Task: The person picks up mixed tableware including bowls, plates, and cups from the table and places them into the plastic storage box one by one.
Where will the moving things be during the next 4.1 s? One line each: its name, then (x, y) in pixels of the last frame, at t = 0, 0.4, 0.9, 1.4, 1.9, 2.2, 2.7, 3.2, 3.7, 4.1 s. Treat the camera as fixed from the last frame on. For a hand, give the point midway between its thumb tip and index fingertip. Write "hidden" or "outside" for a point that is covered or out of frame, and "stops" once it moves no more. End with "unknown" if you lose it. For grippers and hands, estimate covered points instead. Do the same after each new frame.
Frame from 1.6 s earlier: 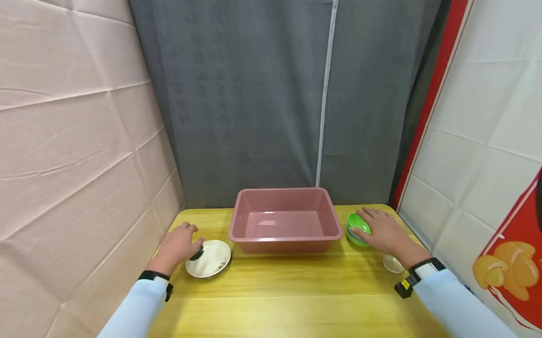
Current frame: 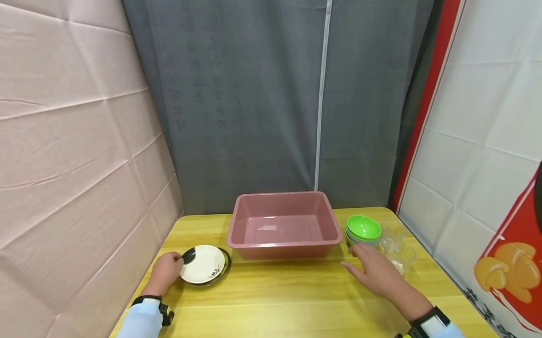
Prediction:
white plate with dark patch: (202, 264) (199, 264) (189, 250) (208, 241) (233, 243) (253, 246) (271, 248) (276, 247) (281, 233) (278, 213)
left hand: (178, 263) (173, 264) (165, 253) (184, 241) (211, 240) (231, 241) (250, 243) (254, 241) (233, 236) (219, 244)
right hand: (347, 262) (346, 263) (345, 255) (334, 253) (306, 254) (294, 251) (293, 248) (296, 247) (301, 234) (297, 217)

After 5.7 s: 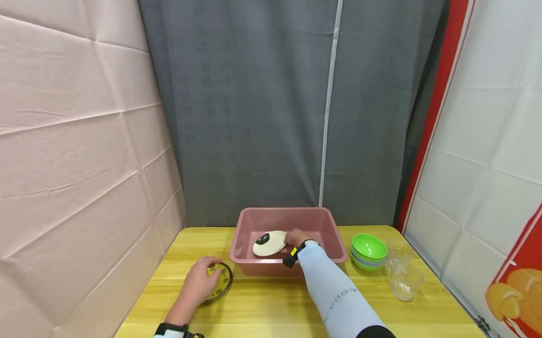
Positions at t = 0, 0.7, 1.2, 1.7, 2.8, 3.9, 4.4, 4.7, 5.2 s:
yellow patterned plate: (220, 281) (220, 281) (220, 281) (220, 281) (220, 281) (210, 280) (210, 281) (208, 281) (203, 281)
left hand: (219, 267) (218, 267) (217, 267) (216, 269) (210, 275) (187, 279) (186, 282) (184, 281) (178, 281)
right hand: (285, 245) (283, 240) (286, 238) (307, 233) (356, 268) (357, 275) (355, 282) (355, 285) (353, 287)

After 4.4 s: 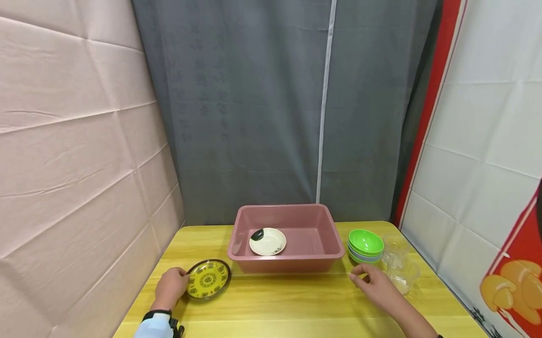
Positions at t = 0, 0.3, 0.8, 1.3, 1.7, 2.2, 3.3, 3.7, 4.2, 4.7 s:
yellow patterned plate: (207, 279) (206, 279) (201, 279) (199, 277) (206, 270) (234, 270) (281, 268) (285, 269) stops
left hand: (184, 281) (182, 280) (176, 280) (176, 276) (184, 268) (211, 265) (258, 263) (263, 264) (263, 263) (251, 262)
right hand: (351, 278) (352, 280) (350, 283) (348, 280) (341, 278) (326, 276) (300, 263) (304, 264) stops

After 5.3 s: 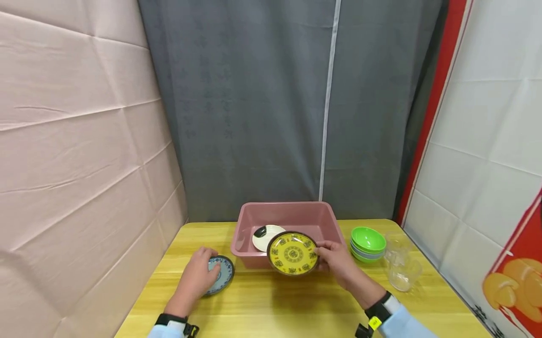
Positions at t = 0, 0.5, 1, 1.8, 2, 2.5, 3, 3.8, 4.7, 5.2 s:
yellow patterned plate: (293, 253) (294, 238) (289, 224) (281, 230) (279, 234) (276, 237) (273, 238) stops
right hand: (313, 250) (314, 235) (306, 222) (295, 226) (292, 228) (288, 231) (286, 231) (287, 231) (328, 243) (350, 261)

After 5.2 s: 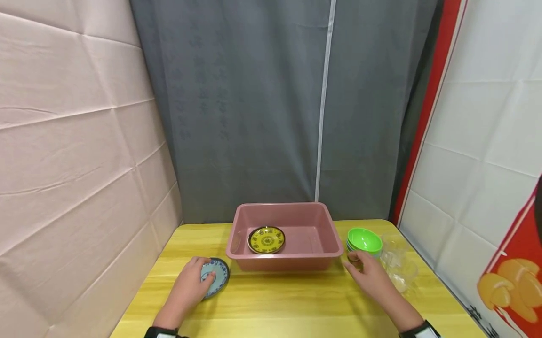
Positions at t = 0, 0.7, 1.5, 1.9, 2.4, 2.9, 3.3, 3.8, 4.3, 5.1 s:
blue floral plate: (214, 276) (214, 276) (206, 277) (202, 277) (211, 280) (243, 277) (265, 275) (274, 275) (276, 273) (285, 266)
left hand: (211, 270) (186, 267) unknown
right hand: (346, 263) (346, 269) (343, 273) (342, 274) (337, 272) (319, 273) (298, 274) (294, 274) (296, 273) (305, 265)

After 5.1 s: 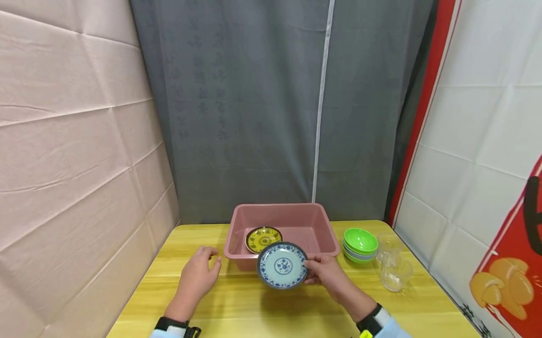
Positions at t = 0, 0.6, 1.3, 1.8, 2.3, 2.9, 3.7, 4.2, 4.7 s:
blue floral plate: (283, 265) (287, 245) (279, 228) (276, 234) (275, 236) (272, 239) (265, 239) stops
left hand: (218, 259) (208, 266) (209, 267) (208, 266) (209, 267) stops
right hand: (302, 264) (306, 246) (294, 226) (290, 229) (288, 231) (285, 235) (281, 238) (279, 240) (286, 234)

